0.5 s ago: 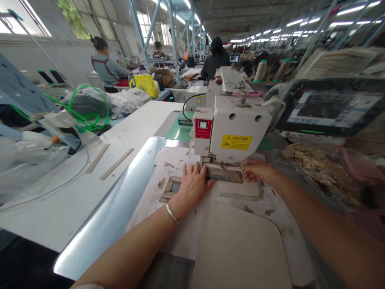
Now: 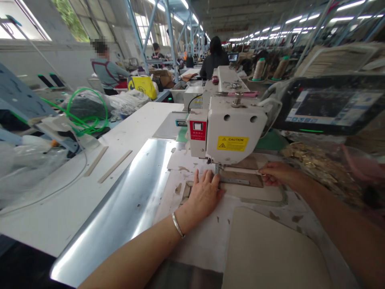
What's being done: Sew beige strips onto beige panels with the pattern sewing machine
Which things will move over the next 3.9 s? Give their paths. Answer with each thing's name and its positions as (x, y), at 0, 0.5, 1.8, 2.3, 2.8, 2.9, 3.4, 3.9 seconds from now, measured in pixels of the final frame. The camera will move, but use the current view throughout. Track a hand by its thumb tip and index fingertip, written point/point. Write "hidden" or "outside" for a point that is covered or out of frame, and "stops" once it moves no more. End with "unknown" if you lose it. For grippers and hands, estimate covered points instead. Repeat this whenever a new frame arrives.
beige panel: (274, 253) (274, 253) (295, 258) (253, 185) (252, 185) (252, 183) (250, 186) (249, 186)
left hand: (221, 190)/(219, 178) (235, 212)/(230, 205) (246, 221)/(242, 205) (257, 240)/(247, 208) (251, 233)/(238, 200) (251, 232)/(238, 200) (250, 231)/(240, 201) (251, 228)/(240, 204)
right hand: (259, 172)/(261, 173) (261, 172)/(263, 174) (320, 252)/(313, 241) unknown

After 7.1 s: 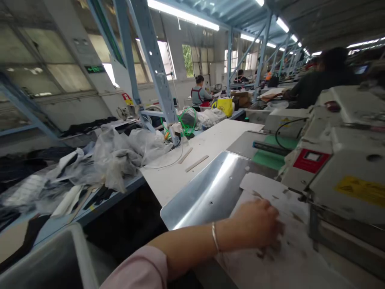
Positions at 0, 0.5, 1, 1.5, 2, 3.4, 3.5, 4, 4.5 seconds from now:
beige panel: (355, 253) (355, 253) (355, 253) (355, 253) (355, 253) outside outside outside outside
beige strip: (197, 163) (210, 170) (226, 178) outside outside outside outside outside outside

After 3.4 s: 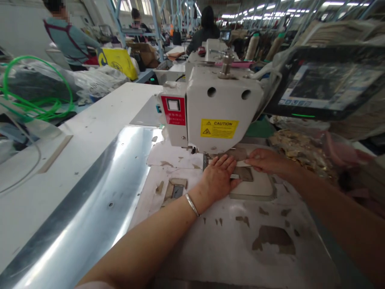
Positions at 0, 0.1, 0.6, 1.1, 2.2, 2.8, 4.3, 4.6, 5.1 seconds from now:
beige panel: (248, 181) (249, 180) (249, 180) (250, 180) (249, 179) (250, 179) (241, 182) (231, 181) (211, 179)
beige strip: (237, 164) (239, 164) (240, 164) (239, 165) (242, 166) (243, 166) (234, 165) (222, 164) (200, 163)
small gold ring: hidden hidden (254, 159) (254, 164) hidden (253, 166) (251, 166) (241, 165) (220, 164)
left hand: (241, 179)/(236, 162) (241, 179)/(237, 162) (240, 180)/(237, 162) (240, 179)/(237, 162) (241, 180)/(237, 162) (240, 179)/(237, 162) (219, 178)/(210, 165) (209, 177)/(199, 167) (188, 175)/(180, 163)

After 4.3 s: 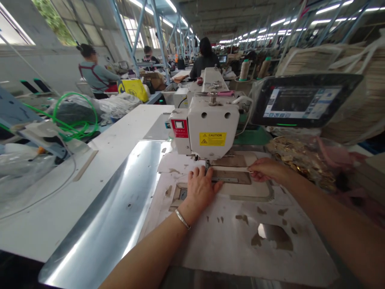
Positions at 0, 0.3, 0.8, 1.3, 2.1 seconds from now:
beige panel: (244, 187) (233, 186) (213, 184) (217, 181) (240, 183)
beige strip: (231, 169) (222, 168) (204, 168) (207, 164) (230, 165)
small gold ring: (249, 170) (240, 169) (221, 169) (224, 165) (249, 166)
left hand: (221, 181)/(212, 170) (211, 180)/(203, 172) (193, 179)/(186, 170) (196, 176)/(190, 168) (206, 187)/(205, 177)
right hand: (246, 171)/(250, 170) (238, 170)/(240, 170) (219, 168)/(221, 169) (220, 166)/(224, 166) (248, 166)/(249, 167)

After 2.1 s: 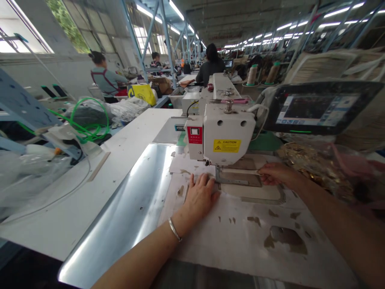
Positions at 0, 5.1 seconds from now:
left hand: (217, 192)/(216, 182) outside/(246, 274)
right hand: (259, 172)/(260, 174) outside/(305, 264)

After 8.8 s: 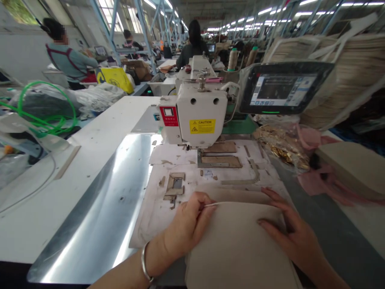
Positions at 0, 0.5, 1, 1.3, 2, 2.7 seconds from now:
stack of beige panels: (241, 245) (242, 241) (240, 232) stops
beige panel: (242, 237) (294, 178) (230, 165) (231, 164) (228, 166) (226, 164)
left hand: (209, 204)/(208, 206) outside/(257, 242) (234, 199)/(222, 184) (234, 198)/(220, 184) (230, 195)/(220, 186) (228, 194)/(220, 185)
right hand: (262, 220)/(265, 210) (302, 154)/(302, 150) (235, 140)/(237, 140) (235, 140)/(236, 141) (256, 189)/(247, 176) (251, 172)/(252, 176)

